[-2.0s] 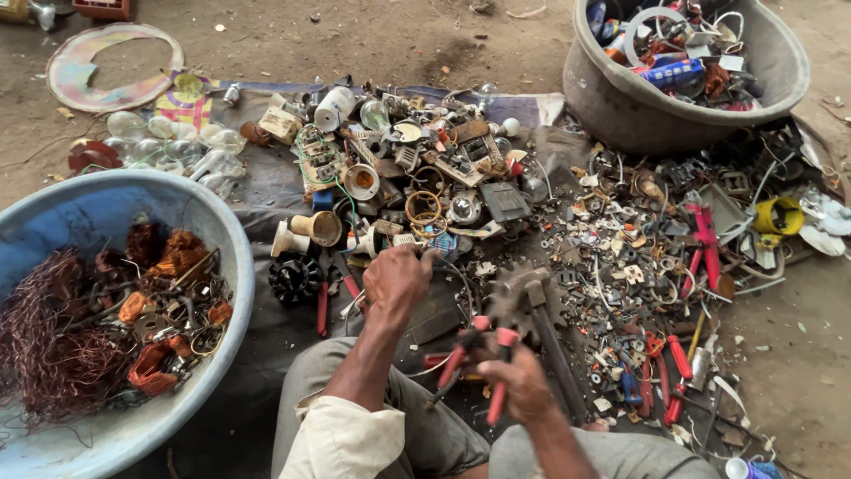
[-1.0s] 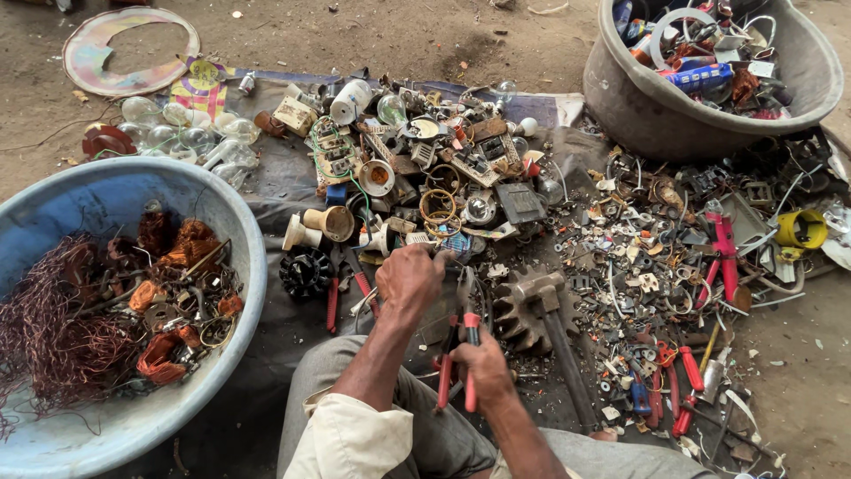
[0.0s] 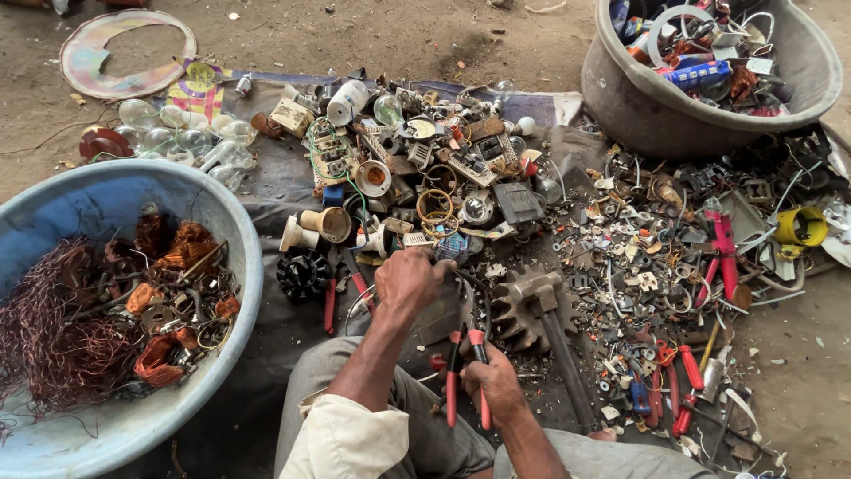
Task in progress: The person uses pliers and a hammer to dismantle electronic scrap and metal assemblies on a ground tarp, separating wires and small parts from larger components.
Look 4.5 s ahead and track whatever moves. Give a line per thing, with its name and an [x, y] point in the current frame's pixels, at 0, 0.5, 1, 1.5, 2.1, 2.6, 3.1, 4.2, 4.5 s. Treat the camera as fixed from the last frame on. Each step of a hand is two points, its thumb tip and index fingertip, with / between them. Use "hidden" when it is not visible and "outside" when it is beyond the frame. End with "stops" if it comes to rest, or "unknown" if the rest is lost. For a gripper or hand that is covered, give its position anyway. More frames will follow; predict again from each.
red-and-black-handled pliers: [467, 349] [476, 352] [494, 358] [510, 358] [488, 388] stops
grey electrical cable: [484, 298] [482, 295] [474, 281] [486, 328] [479, 289] [478, 308] [481, 315] [494, 323] [491, 329]
left hand: [456, 265]/[433, 269] [456, 262]/[436, 268] [462, 263]/[445, 267] [458, 264]/[446, 265] [470, 269]/[450, 261] [475, 273]/[457, 269] [472, 273]/[453, 278] [457, 271]/[438, 271] [456, 272]/[441, 267]
right hand: [470, 374]/[456, 342] [483, 376]/[479, 362] [503, 388]/[496, 369] [503, 375]/[513, 366] [497, 288]/[491, 287] [512, 291]/[505, 290] [518, 292]/[510, 290] [754, 209]/[683, 202] [649, 293]/[580, 279]

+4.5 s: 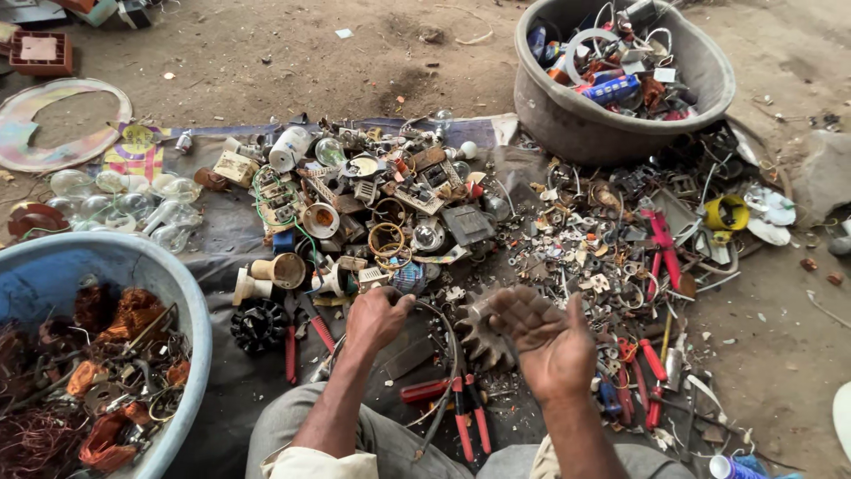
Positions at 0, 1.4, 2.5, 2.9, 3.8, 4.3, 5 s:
red-and-black-handled pliers: [465, 399] [428, 367] [439, 372] [451, 371] [423, 394] stops
grey electrical cable: [453, 346] [444, 334] [417, 303] [422, 299] [437, 335] [432, 312] [449, 330]
right hand: [583, 289]/[521, 286] [428, 412]/[414, 373] [459, 412]/[448, 393] [471, 419]/[451, 393] [441, 324]/[448, 309] [445, 298]/[441, 299] [468, 280]/[459, 278]

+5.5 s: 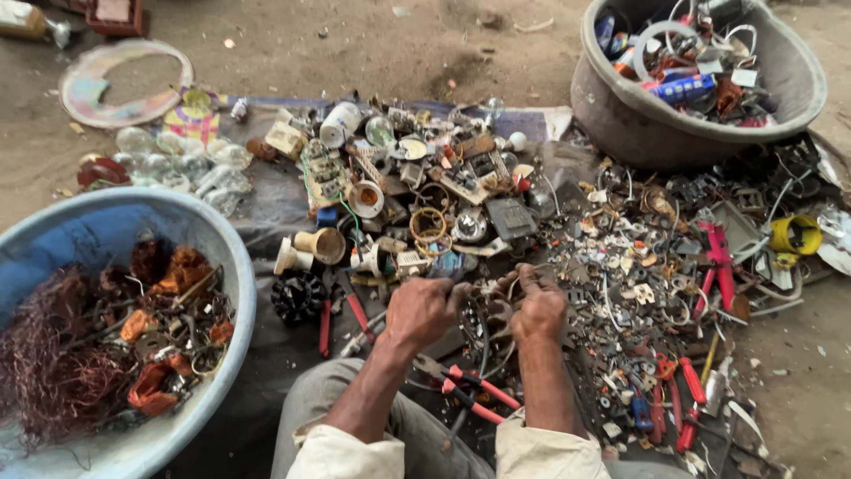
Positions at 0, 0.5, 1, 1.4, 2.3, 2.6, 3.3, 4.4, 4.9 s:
red-and-black-handled pliers: [460, 385] [460, 385] [460, 385] [460, 385] [460, 385] [460, 385] [468, 384] [458, 352] [459, 353]
grey electrical cable: [484, 333] [482, 339] [493, 317] [481, 338] [486, 333] [494, 330] [481, 327] [470, 318] [474, 317]
left hand: [467, 287]/[450, 303] [454, 282]/[442, 293] [436, 264]/[424, 264] [474, 294]/[457, 300] [428, 277]/[420, 281] [440, 275]/[427, 274] [428, 267]/[408, 288] [436, 277]/[421, 295] [441, 283]/[426, 289]
right hand: [522, 268]/[509, 271] [560, 274]/[553, 273] [502, 290]/[501, 279] [497, 288]/[500, 290] [658, 212]/[653, 207] [599, 222]/[594, 224] [466, 406]/[466, 390] [458, 390]/[447, 346] [460, 399]/[454, 362]

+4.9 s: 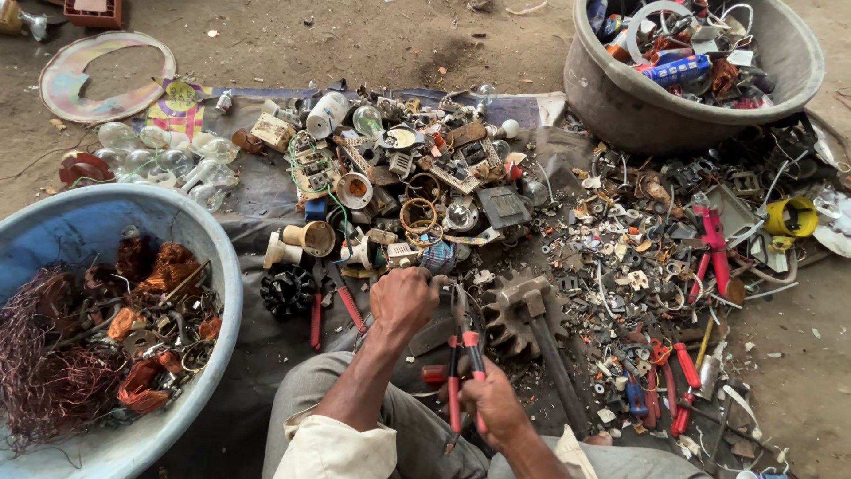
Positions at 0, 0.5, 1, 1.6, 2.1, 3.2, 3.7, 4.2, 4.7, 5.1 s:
red-and-black-handled pliers: [464, 351] [464, 353] [467, 354] [488, 382] [527, 364] [497, 373] [505, 358] [497, 362] [505, 359] [508, 359]
grey electrical cable: [479, 313] [479, 313] [479, 313] [462, 303] [484, 341] [479, 348] stops
left hand: [445, 279]/[429, 285] [446, 277]/[430, 288] [447, 280]/[432, 283] [448, 291]/[438, 286] [454, 294]/[436, 293] [454, 283]/[442, 286] [449, 293]/[434, 286] [452, 299]/[438, 297] stops
right hand: [465, 395]/[459, 358] [470, 395]/[460, 365] [474, 396]/[467, 370] [511, 436]/[500, 410] [545, 411]/[526, 357] [513, 409]/[509, 398] [517, 403]/[513, 353] [522, 405]/[508, 359] [548, 402]/[522, 351] [552, 401]/[525, 356]

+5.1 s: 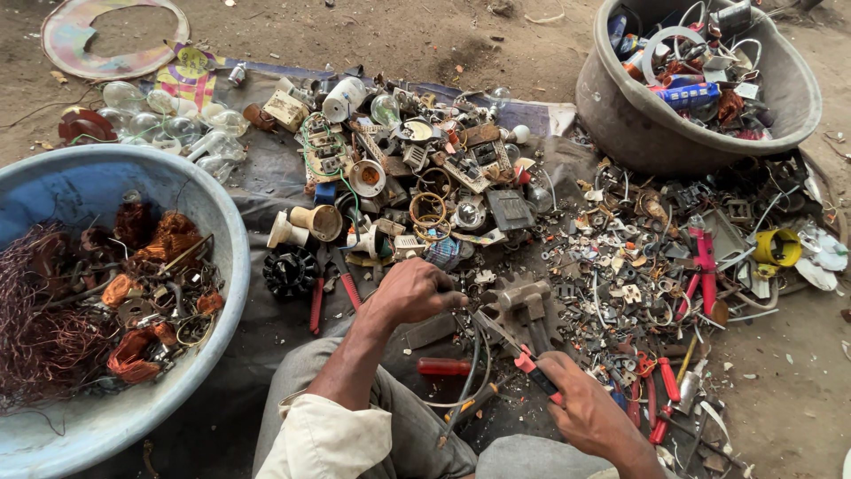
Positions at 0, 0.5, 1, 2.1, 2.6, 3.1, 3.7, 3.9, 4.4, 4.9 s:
red-and-black-handled pliers: [525, 362] [496, 363] [496, 357] [488, 393] stops
left hand: [466, 303]/[451, 294] [466, 289]/[445, 294] [461, 286]/[437, 291] [449, 288]/[430, 283] [474, 286]/[453, 302] [462, 290]/[447, 305] [454, 270]/[439, 283] [479, 286]/[458, 300] stops
right hand: [553, 405]/[529, 359] [500, 404]/[499, 394] [491, 396]/[489, 382] [491, 336]/[493, 327] [480, 310]/[481, 312] [499, 301]/[496, 305] [491, 316]/[487, 310] [484, 318]/[477, 317] [492, 301]/[485, 297] [511, 298]/[508, 293]

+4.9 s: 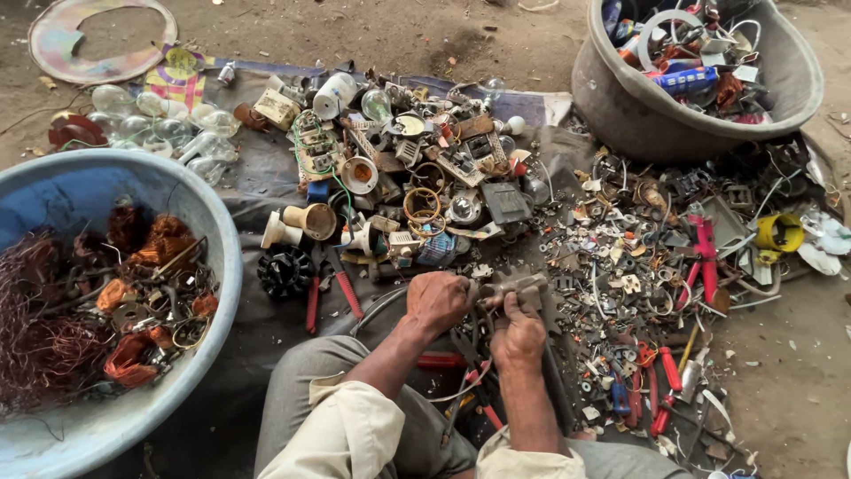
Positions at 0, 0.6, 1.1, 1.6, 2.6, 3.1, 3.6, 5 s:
red-and-black-handled pliers: [481, 383] [481, 383] [481, 383] [481, 383] [522, 377] [501, 365] [466, 312] [506, 346]
grey electrical cable: [484, 339] [484, 334] [492, 313] [468, 289] [487, 306] [486, 281] [487, 274] [480, 305]
left hand: [478, 284]/[464, 296] [467, 279]/[451, 291] [453, 253]/[438, 254] [454, 256]/[438, 258] [438, 236]/[418, 253] [433, 227]/[418, 241] [447, 232]/[426, 249] [476, 263]/[452, 266]
right hand: [513, 290]/[510, 285] [556, 305]/[547, 309] [590, 231]/[582, 221] [471, 277]/[473, 272] [521, 394]/[526, 397] [501, 408]/[492, 380] [462, 352]/[458, 328] [517, 396]/[515, 384]

